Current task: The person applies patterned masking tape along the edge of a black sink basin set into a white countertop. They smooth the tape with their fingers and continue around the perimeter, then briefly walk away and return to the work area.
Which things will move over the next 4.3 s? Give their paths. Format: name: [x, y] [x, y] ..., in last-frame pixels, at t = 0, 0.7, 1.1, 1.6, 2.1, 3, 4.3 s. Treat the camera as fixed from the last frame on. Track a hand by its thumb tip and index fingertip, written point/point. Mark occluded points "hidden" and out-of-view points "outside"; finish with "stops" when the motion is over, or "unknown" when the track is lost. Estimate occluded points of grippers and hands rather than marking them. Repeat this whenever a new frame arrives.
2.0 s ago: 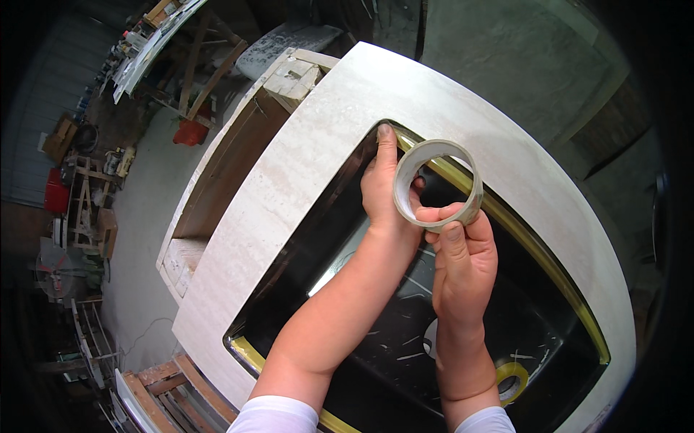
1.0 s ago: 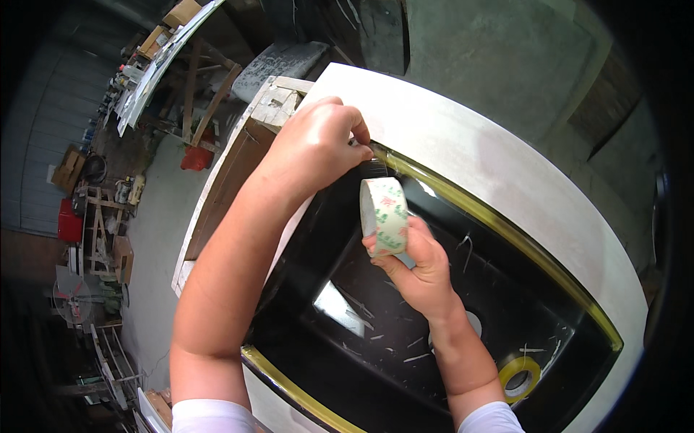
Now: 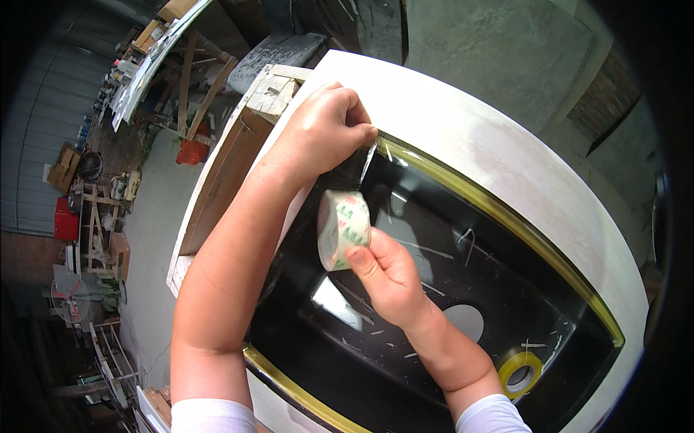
clear tape roll with green-printed core: [344, 231] [345, 242] [329, 275] [366, 264] stops
left hand: [372, 132]/[356, 128] [370, 133]/[356, 128] [373, 132]/[356, 128] [365, 103]/[363, 120] [362, 139]/[350, 135] [356, 128]/[338, 128] [358, 140]/[335, 111]
right hand: [345, 253]/[333, 255] [396, 226]/[367, 256] [377, 247]/[351, 283] [416, 235]/[384, 271] [414, 235]/[382, 266] [418, 238]/[386, 269] [420, 239]/[388, 272]

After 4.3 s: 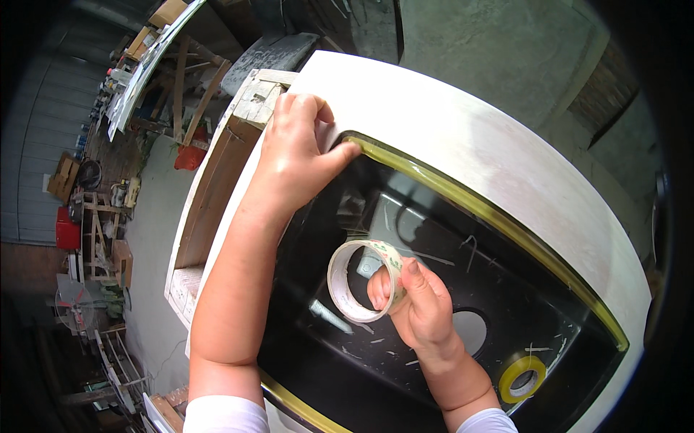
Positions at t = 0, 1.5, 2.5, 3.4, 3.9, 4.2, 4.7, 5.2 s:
clear tape roll with green-printed core: [364, 280] [388, 246] [391, 235] [390, 214] [381, 214] [376, 212] stops
left hand: [349, 146]/[323, 117] [331, 151]/[324, 114] [331, 146]/[322, 118] [341, 137]/[326, 111] [344, 136]/[328, 108] [345, 132]/[328, 107] [346, 133]/[332, 108] [350, 134]/[332, 109]
right hand: [417, 252]/[383, 288] [462, 234]/[427, 270] [461, 228]/[426, 264] [469, 216]/[435, 238] [462, 218]/[429, 235] [461, 217]/[425, 232] [459, 212]/[424, 227] unknown

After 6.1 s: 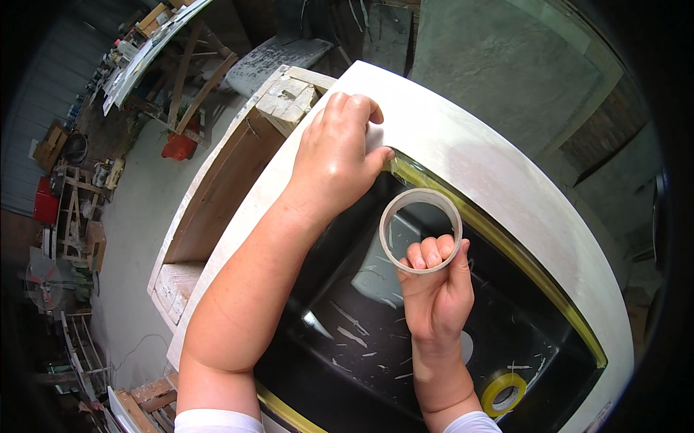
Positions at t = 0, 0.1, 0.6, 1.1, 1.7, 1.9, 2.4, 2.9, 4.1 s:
clear tape roll with green-printed core: [421, 231] [419, 231] [429, 229] [406, 222] [416, 229] stops
left hand: [384, 152]/[372, 120] [384, 151]/[372, 119] [396, 160]/[373, 121] [393, 158]/[366, 116] [349, 129]/[337, 106] [300, 141]/[297, 126] [219, 232]/[216, 216] [253, 325]/[226, 292] outside
right hand: [472, 240]/[446, 259] [471, 240]/[444, 260] [473, 234]/[455, 246] [458, 235]/[432, 212] outside/[368, 430] outside outside outside outside/[247, 429]

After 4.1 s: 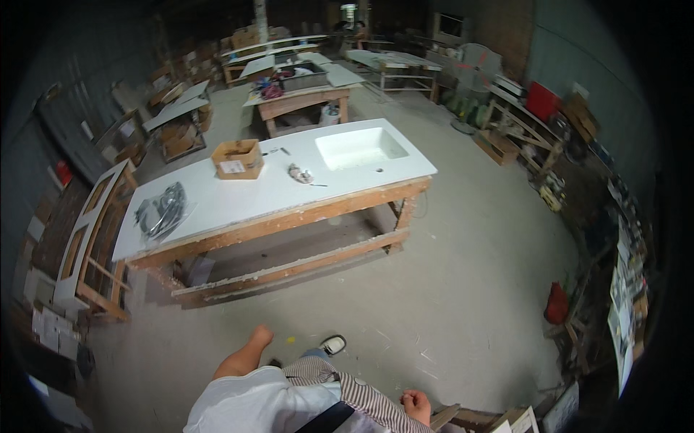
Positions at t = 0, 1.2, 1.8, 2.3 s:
thin metal blade: [318, 185] hidden [462, 414] outside
left hand: [271, 330]/[267, 334] [331, 210]/[329, 211] [443, 406]/[443, 404] outside
right hand: [407, 395]/[406, 394] [365, 356]/[364, 361] [416, 420]/[425, 420] outside

